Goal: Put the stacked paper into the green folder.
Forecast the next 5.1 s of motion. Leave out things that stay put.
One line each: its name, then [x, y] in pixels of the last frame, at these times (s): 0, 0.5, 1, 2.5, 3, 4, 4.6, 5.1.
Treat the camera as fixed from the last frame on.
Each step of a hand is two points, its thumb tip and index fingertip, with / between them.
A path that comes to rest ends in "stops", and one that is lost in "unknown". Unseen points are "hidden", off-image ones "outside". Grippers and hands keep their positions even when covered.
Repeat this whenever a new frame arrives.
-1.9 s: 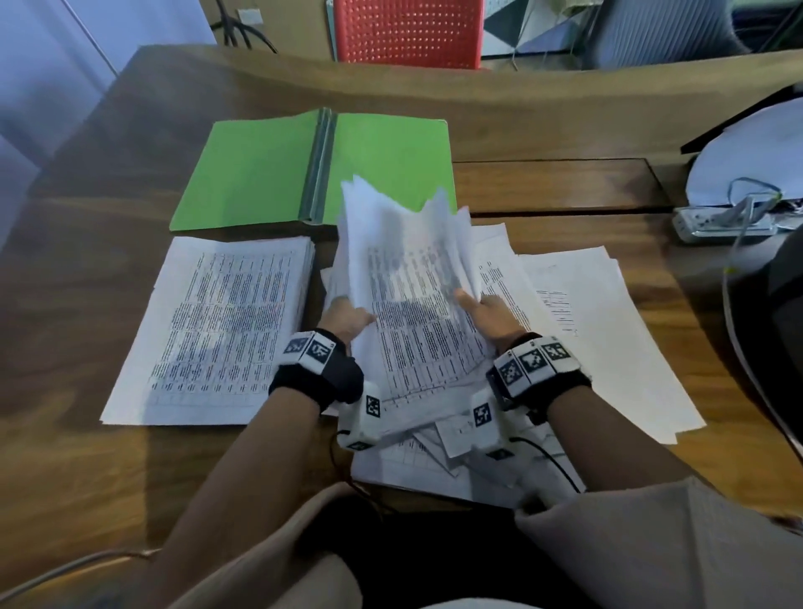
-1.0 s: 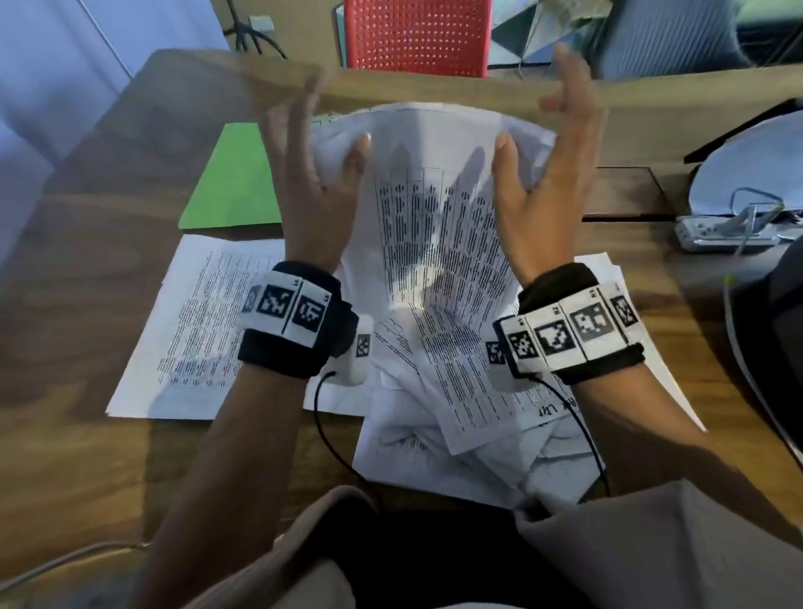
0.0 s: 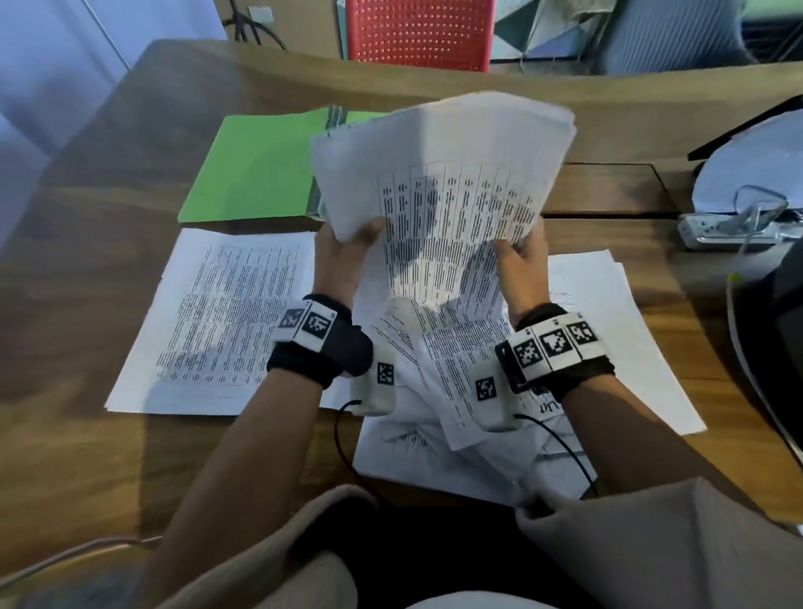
bundle of printed sheets: [442, 201] [485, 306] [523, 318] [485, 356] [466, 313] [431, 289] [461, 194] [424, 337]
left hand: [392, 220]/[378, 209] [396, 339]/[360, 308] [346, 291]/[362, 289] [382, 256]/[411, 246] [399, 344]/[403, 329] [504, 291]/[441, 246] [403, 163]/[415, 171] [351, 301]/[336, 307]
right hand: [494, 242]/[501, 211] [549, 293]/[548, 297] [560, 300]/[562, 282] [548, 306]/[543, 306] [501, 342]/[522, 298] [470, 322]/[464, 302] [518, 325]/[531, 302] [490, 312]/[487, 335]

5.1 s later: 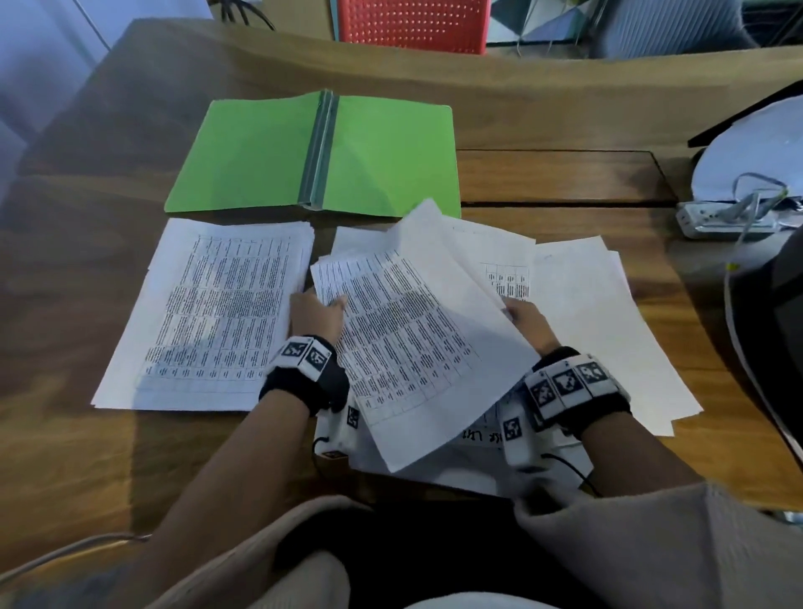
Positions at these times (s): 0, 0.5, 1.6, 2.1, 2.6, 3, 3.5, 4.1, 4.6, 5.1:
bundle of printed sheets: [420, 329] [466, 298] [436, 214] [445, 145] [405, 178] [219, 168] [220, 309] hidden hidden hidden
bundle of printed sheets: hidden hidden hidden hidden hidden [368, 311] [368, 311] [368, 311] [455, 314] [451, 230]
left hand: [345, 293]/[330, 299] [385, 269]/[348, 263] [351, 77]/[328, 95] [350, 146]/[352, 162] [328, 243]/[331, 231] [126, 173]/[106, 164] [131, 300]/[131, 295] [288, 256]/[292, 256] [374, 298]/[367, 295] [355, 241]/[358, 260]
right hand: [487, 304]/[483, 326] [535, 323]/[536, 325] [535, 156]/[608, 102] [539, 196]/[571, 153] [480, 234]/[490, 196] [310, 271]/[304, 276] [288, 361]/[299, 338] [429, 283]/[444, 266] [541, 297]/[549, 295] [523, 195]/[520, 181]

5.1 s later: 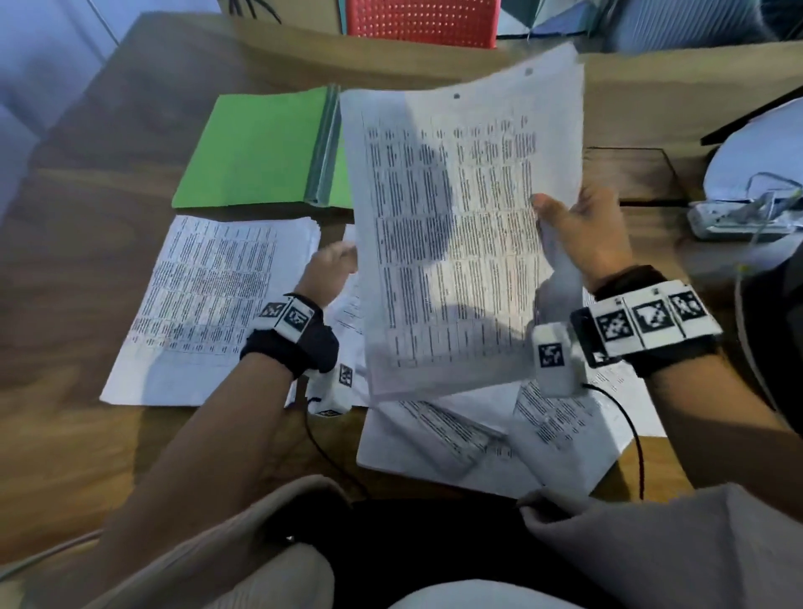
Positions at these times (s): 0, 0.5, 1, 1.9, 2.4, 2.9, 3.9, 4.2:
bundle of printed sheets: [458, 232] [447, 376] [446, 341] [441, 373] [461, 327] [460, 322] [489, 140] [469, 211]
left hand: [361, 239]/[363, 258] [361, 293]/[336, 288] [374, 281]/[369, 284] [326, 294]/[331, 295] [357, 267]/[349, 250] [378, 255]/[404, 245] [370, 142]/[371, 151] [383, 154]/[368, 153]
right hand: [531, 195]/[528, 180] [473, 313]/[470, 303] [485, 279]/[484, 262] [468, 332]/[477, 305] [503, 316]/[512, 315] [514, 301]/[513, 303] [565, 154]/[586, 137] [521, 162]/[572, 144]

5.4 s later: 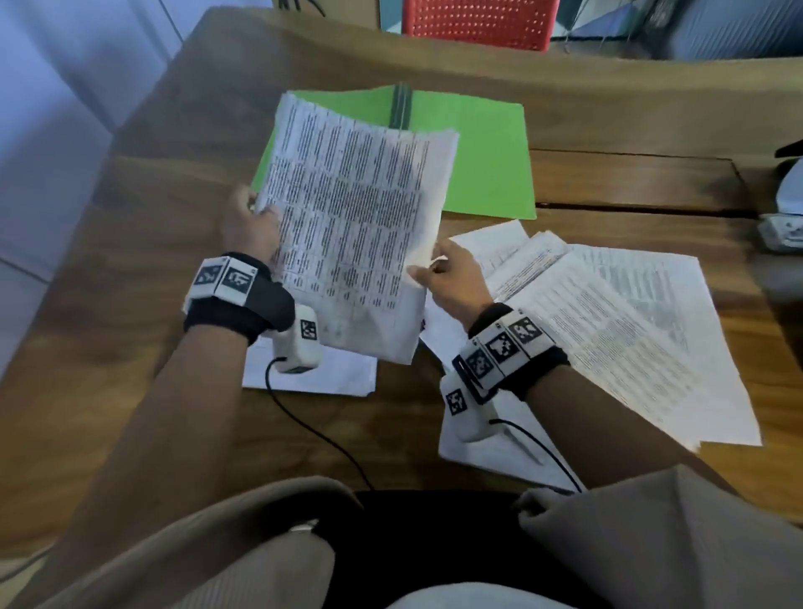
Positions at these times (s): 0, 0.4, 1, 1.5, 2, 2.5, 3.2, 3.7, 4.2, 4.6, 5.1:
bundle of printed sheets: [354, 220] [306, 292] hidden hidden hidden hidden hidden hidden hidden hidden hidden
loose printed sheets: [602, 339] [602, 339] [563, 342] [609, 352] [611, 335] [598, 330] [631, 345] [576, 341] [741, 152] [707, 251] [662, 241]
left hand: [274, 205]/[271, 207] [232, 271]/[229, 268] [362, 258]/[366, 258] [499, 325]/[481, 314] [508, 248]/[464, 298] [451, 292]/[424, 290] [453, 319]/[423, 306] [486, 290]/[433, 289] [513, 132]/[498, 139] [544, 157]/[515, 144] [476, 229]/[489, 206]
right hand: [409, 268]/[415, 266] [364, 320]/[368, 308] [471, 335]/[494, 292] [598, 314]/[603, 320] [565, 261]/[535, 292] [622, 316]/[688, 352] [776, 130]/[788, 102] [583, 334]/[607, 324] [715, 170]/[741, 145] [707, 176]/[776, 146] [663, 227]/[688, 184]

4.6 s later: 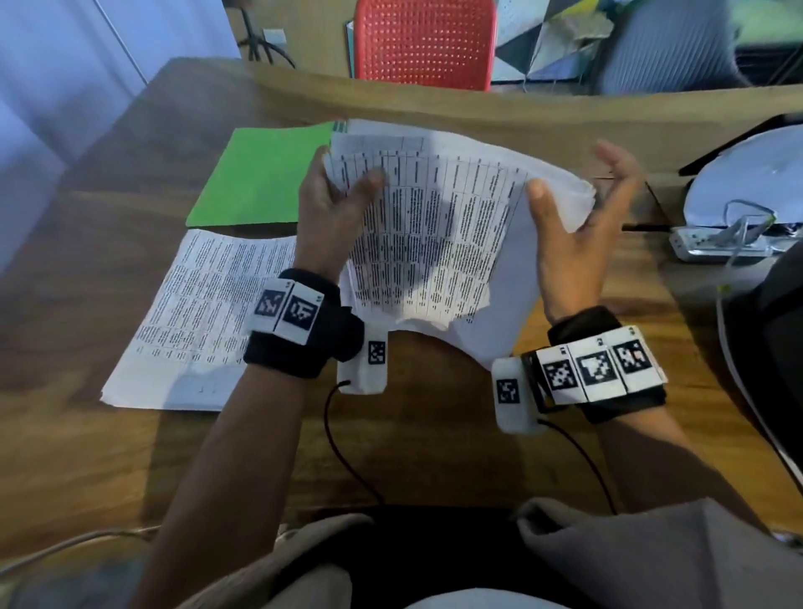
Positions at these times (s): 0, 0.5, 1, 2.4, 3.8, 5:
thick stack of printed paper: [198, 320] [198, 320] [198, 320] [198, 320] [158, 153] [206, 230]
loose printed sheets: [445, 232] [450, 229] [444, 235] [286, 185] hidden hidden
left hand: [396, 170]/[371, 160] [373, 242]/[384, 221] [377, 133]/[394, 126] [214, 190]/[208, 187] [133, 193]/[131, 175] [143, 176]/[149, 166]
right hand: [536, 182]/[589, 154] [531, 233]/[554, 195] [546, 201]/[528, 159] [362, 257]/[367, 256] [273, 228]/[308, 186] [316, 252]/[342, 218]

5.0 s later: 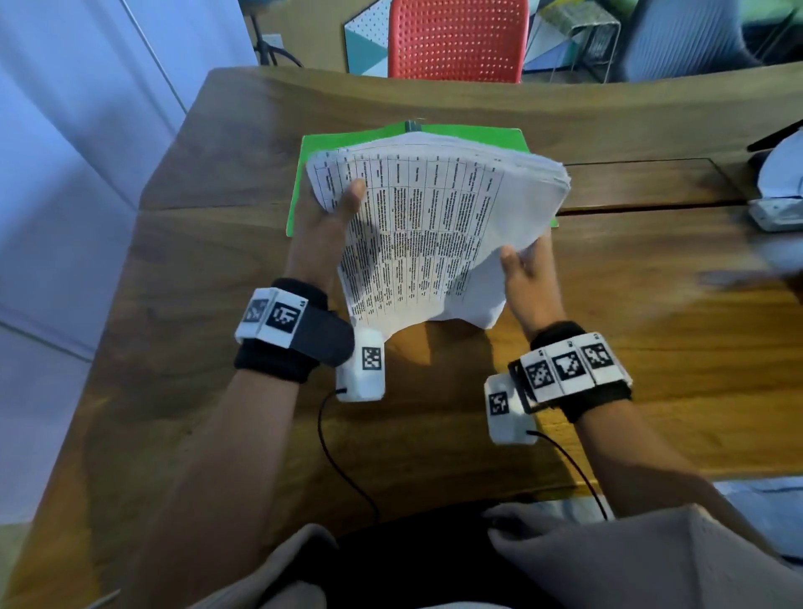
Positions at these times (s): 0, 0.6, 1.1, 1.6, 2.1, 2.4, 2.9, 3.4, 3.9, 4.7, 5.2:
green folder: [414, 132] [414, 132] [414, 132] [414, 132] [414, 132] [414, 132] [414, 132] [414, 132] [414, 132] [459, 76] [404, 165]
thick stack of printed paper: [429, 232] [411, 242] [418, 207] [409, 233] [435, 239] [442, 235] [555, 273] [555, 299] [561, 317] stops
left hand: [359, 185]/[361, 175] [348, 159]/[349, 149] [331, 190]/[327, 171] [348, 222]/[339, 204] [392, 257]/[379, 230] [401, 286]/[388, 263] [505, 268]/[479, 264] [510, 287]/[485, 291] [420, 205]/[397, 235] [421, 154]/[399, 139] [362, 251]/[358, 253]
right hand: [502, 247]/[517, 213] [501, 204]/[494, 159] [499, 228]/[527, 176] [477, 249]/[486, 213] [486, 268]/[497, 253] [477, 280]/[488, 268] [637, 267]/[631, 265] [612, 299]/[612, 277] [502, 221]/[499, 199] [503, 196]/[504, 194] [511, 168]/[512, 164]

